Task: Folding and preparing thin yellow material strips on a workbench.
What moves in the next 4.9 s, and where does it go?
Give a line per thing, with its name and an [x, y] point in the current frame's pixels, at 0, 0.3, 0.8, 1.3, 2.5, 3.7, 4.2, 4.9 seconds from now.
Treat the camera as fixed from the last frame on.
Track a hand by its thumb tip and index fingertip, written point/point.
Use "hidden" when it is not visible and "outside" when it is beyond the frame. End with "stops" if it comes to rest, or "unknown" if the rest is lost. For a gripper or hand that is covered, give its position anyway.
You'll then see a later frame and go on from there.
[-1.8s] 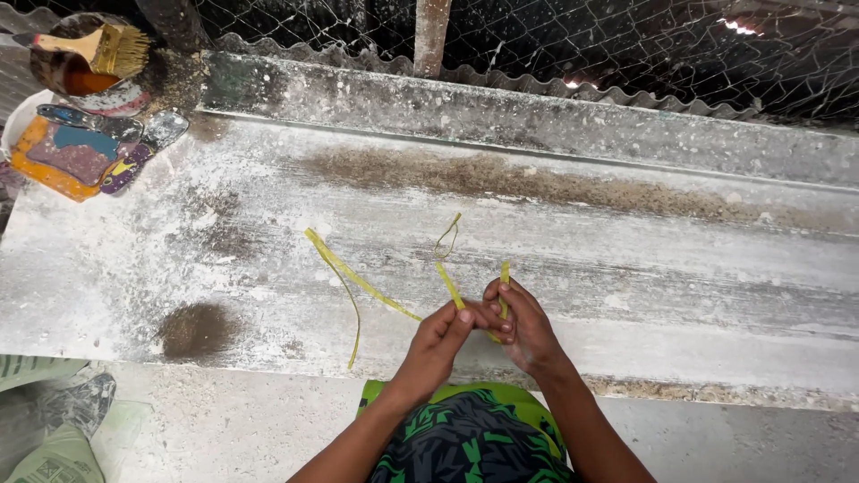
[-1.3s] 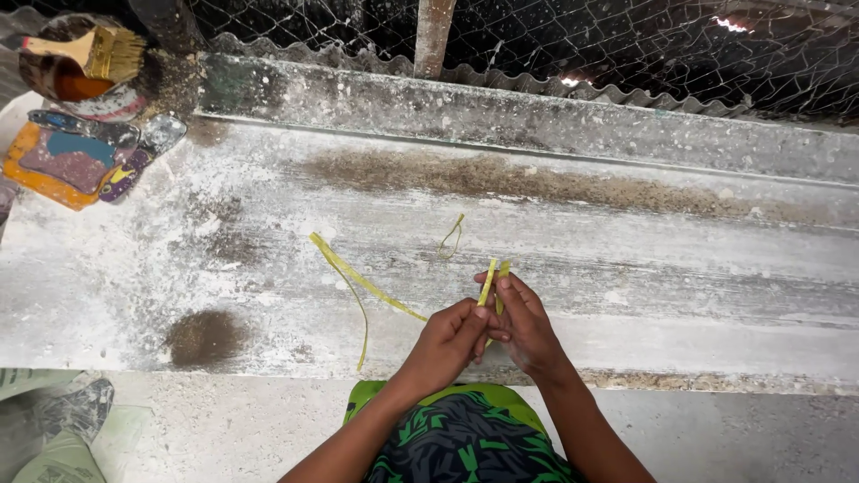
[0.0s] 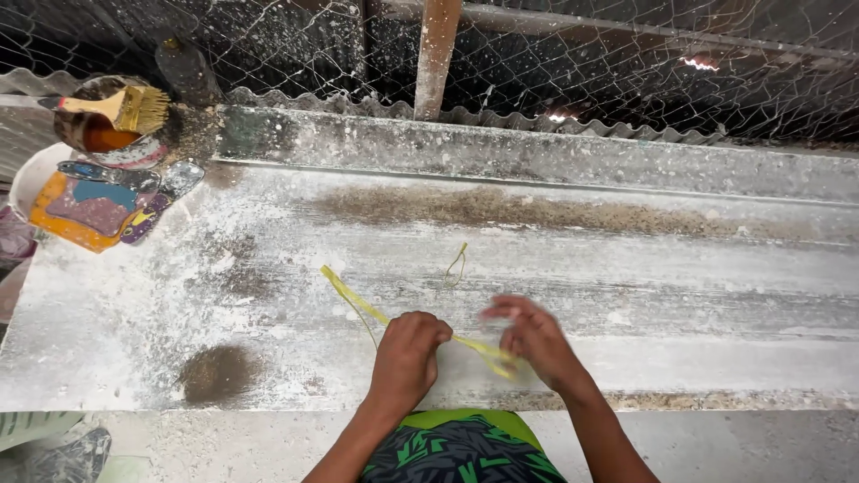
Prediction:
thin yellow strip: [481, 350] [469, 306] [473, 297] [464, 294] [469, 330] [462, 323] [463, 330] [455, 316]
left hand: [435, 340]/[444, 332] [454, 326]/[464, 329] [462, 340]/[462, 342] [460, 340]/[459, 329] [461, 332]/[466, 335] [454, 333]/[456, 324] [456, 338]/[468, 334] [448, 320]/[454, 319]
right hand: [500, 324]/[482, 318] [457, 336]/[444, 309] [466, 319]/[449, 316] [468, 313]/[457, 309] [466, 331]/[472, 336] [470, 328]/[473, 323] [468, 325]/[466, 315] [457, 329]/[457, 316]

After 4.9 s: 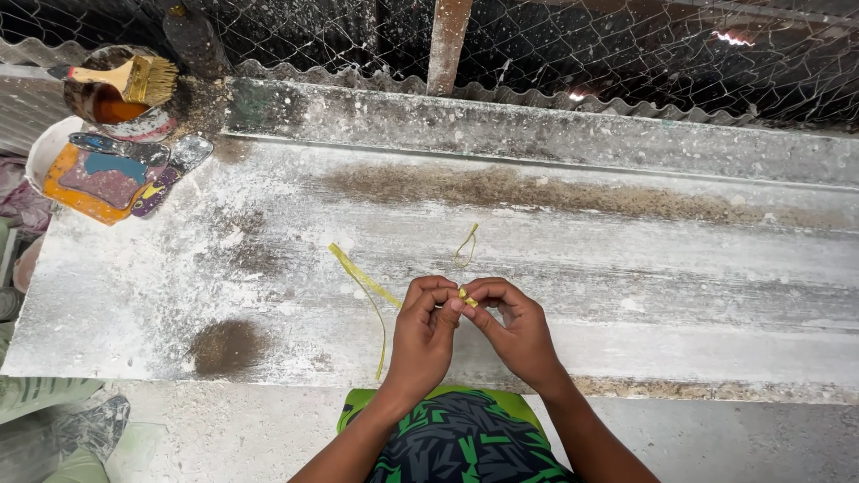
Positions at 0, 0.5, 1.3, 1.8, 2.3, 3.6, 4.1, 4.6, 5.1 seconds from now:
thin yellow strip: [466, 298] [469, 298] [471, 305] [485, 302] [475, 320] [448, 318] [485, 318] [460, 310] [486, 306]
left hand: [458, 301]/[464, 301] [468, 302]/[465, 303] [479, 303]/[478, 303] [470, 307]/[476, 302] [455, 322]/[448, 347] [437, 296]/[452, 297] [484, 348]/[484, 347] [441, 301]/[452, 304] [481, 333]/[472, 337]
right hand: [467, 311]/[468, 298] [478, 301]/[472, 300] [487, 299]/[485, 294] [502, 288]/[500, 264] [497, 308]/[498, 328] [465, 344]/[469, 348] [501, 294]/[501, 301] [487, 320]/[495, 321] [508, 294]/[504, 300]

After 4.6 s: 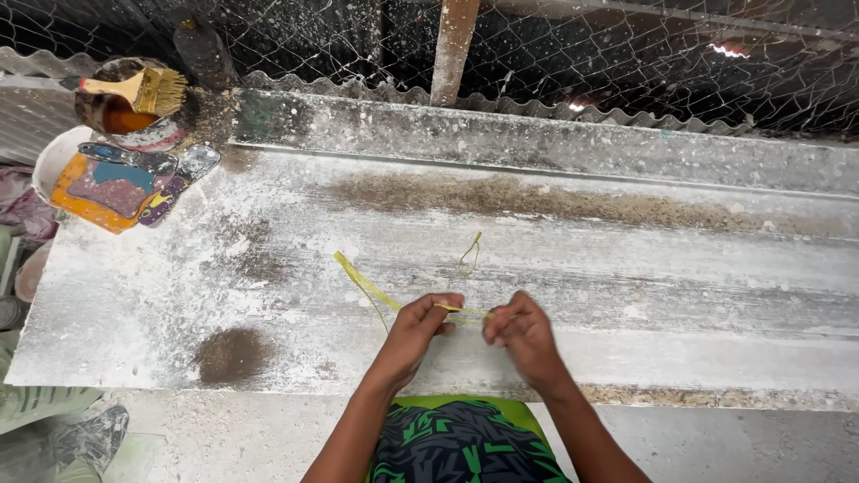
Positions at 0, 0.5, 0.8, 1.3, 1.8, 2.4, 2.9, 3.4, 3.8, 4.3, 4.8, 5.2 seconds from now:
thin yellow strip: [464, 314] [490, 310] [446, 320] [477, 324] [466, 259] stops
thin yellow strip: [381, 295] [381, 295] [381, 295] [381, 295] [381, 295] [383, 298] [488, 337] [489, 348] [487, 331] [491, 328] [545, 354] [577, 335]
left hand: [445, 305]/[456, 308] [486, 336]/[477, 341] [428, 286]/[419, 282] [454, 327]/[455, 339] [431, 296]/[431, 283] [423, 335]/[429, 320] [504, 361]/[508, 353] [475, 320]/[478, 321] [479, 318]/[481, 316] [485, 317]/[484, 320] [508, 326]/[527, 303] [530, 323]/[542, 308]
right hand: [490, 324]/[499, 324] [512, 298]/[508, 304] [473, 333]/[477, 336] [505, 313]/[503, 319] [547, 314]/[536, 311] [498, 318]/[490, 320] [487, 310]/[458, 325] [514, 297]/[507, 305] [498, 299]/[476, 287] [495, 303]/[472, 305] [510, 317]/[498, 318] [548, 337]/[529, 335]

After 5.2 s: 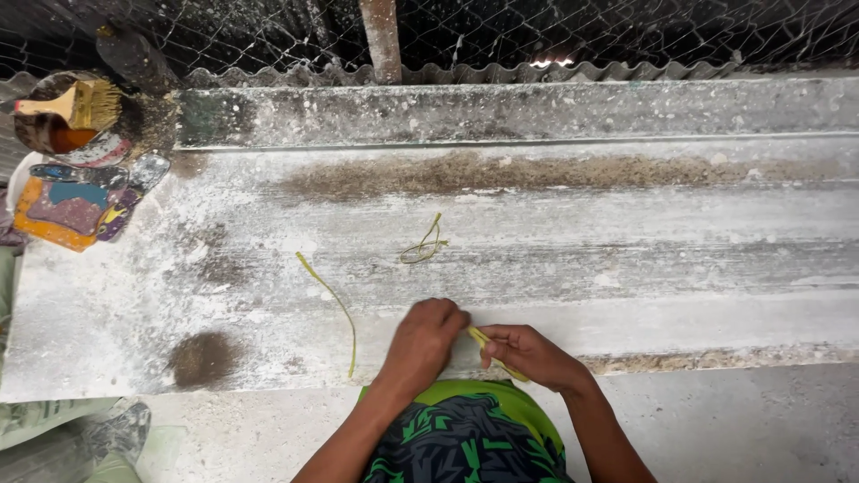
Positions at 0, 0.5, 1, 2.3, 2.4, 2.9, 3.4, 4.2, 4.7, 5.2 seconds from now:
thin yellow strip: [491, 350] [546, 299] [548, 291] [554, 345] [554, 343] [567, 348] [555, 330] [534, 325] stops
left hand: [452, 336]/[464, 320] [495, 317]/[496, 318] [525, 335]/[520, 330] [544, 326]/[543, 333] [535, 319]/[541, 329] [559, 330]/[550, 333] [552, 338]/[549, 325] [521, 323]/[522, 324] [533, 322]/[529, 328] [531, 314]/[523, 327]
right hand: [486, 343]/[469, 341] [501, 320]/[481, 307] [528, 307]/[509, 301] [548, 330]/[551, 334] [556, 330]/[555, 330] [560, 337]/[570, 335] [546, 324]/[553, 323] [525, 333]/[521, 316] [533, 323]/[532, 318] [531, 320]/[532, 317]

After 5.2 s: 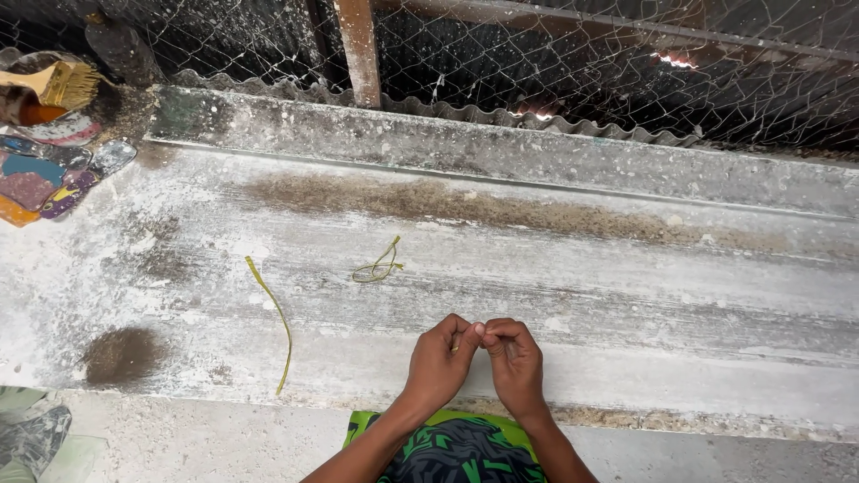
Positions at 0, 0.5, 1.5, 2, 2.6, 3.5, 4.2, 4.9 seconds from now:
thin yellow strip: [482, 333] [478, 337] [491, 342] [496, 349] [479, 339] [487, 325] [461, 346] [501, 346]
left hand: [482, 327]/[475, 341] [480, 345]/[470, 340] [477, 344]/[485, 345] [475, 354]/[473, 375] [458, 329]/[470, 324] [452, 316]/[469, 327] [451, 308]/[438, 316] [481, 360]/[477, 362]
right hand: [486, 336]/[488, 334] [487, 336]/[488, 333] [482, 340]/[471, 332] [503, 353]/[484, 355] [494, 342]/[482, 339] [516, 330]/[525, 339] [488, 368]/[499, 368] [521, 337]/[522, 343]

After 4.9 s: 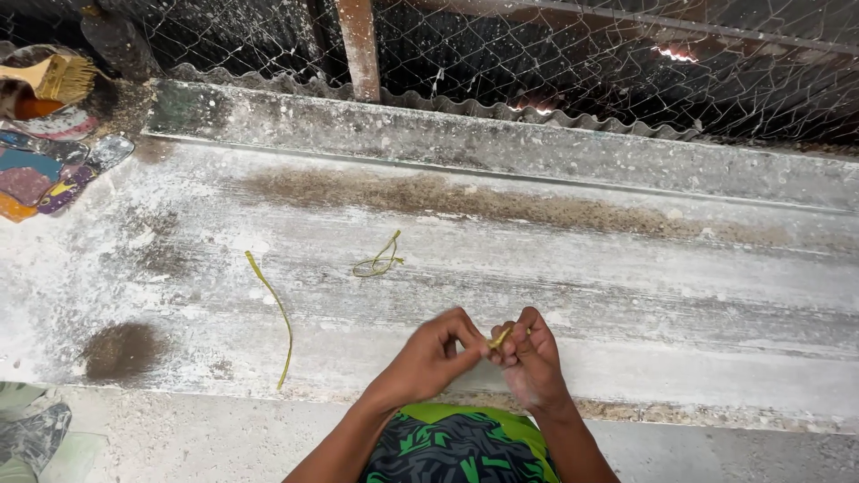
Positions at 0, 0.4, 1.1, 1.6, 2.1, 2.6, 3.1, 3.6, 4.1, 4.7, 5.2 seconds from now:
thin yellow strip: [499, 338] [475, 327] [382, 269] stops
thin yellow strip: [283, 313] [283, 313] [283, 313] [284, 313] [494, 329] [490, 355] [484, 331] [487, 365] [510, 349] [532, 300] [518, 299]
left hand: [480, 352]/[475, 355] [458, 316]/[454, 309] [347, 294]/[337, 286] [318, 324]/[298, 309] [467, 379]/[479, 373] [465, 342]/[481, 360] [476, 337]/[482, 357] [454, 345]/[473, 316] [451, 335]/[465, 322] [479, 327]/[479, 327] [488, 340]/[490, 331]
right hand: [520, 330]/[520, 336] [502, 342]/[508, 342] [510, 322]/[500, 317] [509, 317]/[501, 312] [512, 303]/[497, 301] [502, 305]/[484, 317] [489, 314]/[462, 309] [468, 336]/[458, 345] [510, 326]/[492, 311] [488, 321]/[470, 311] [500, 314]/[486, 306]

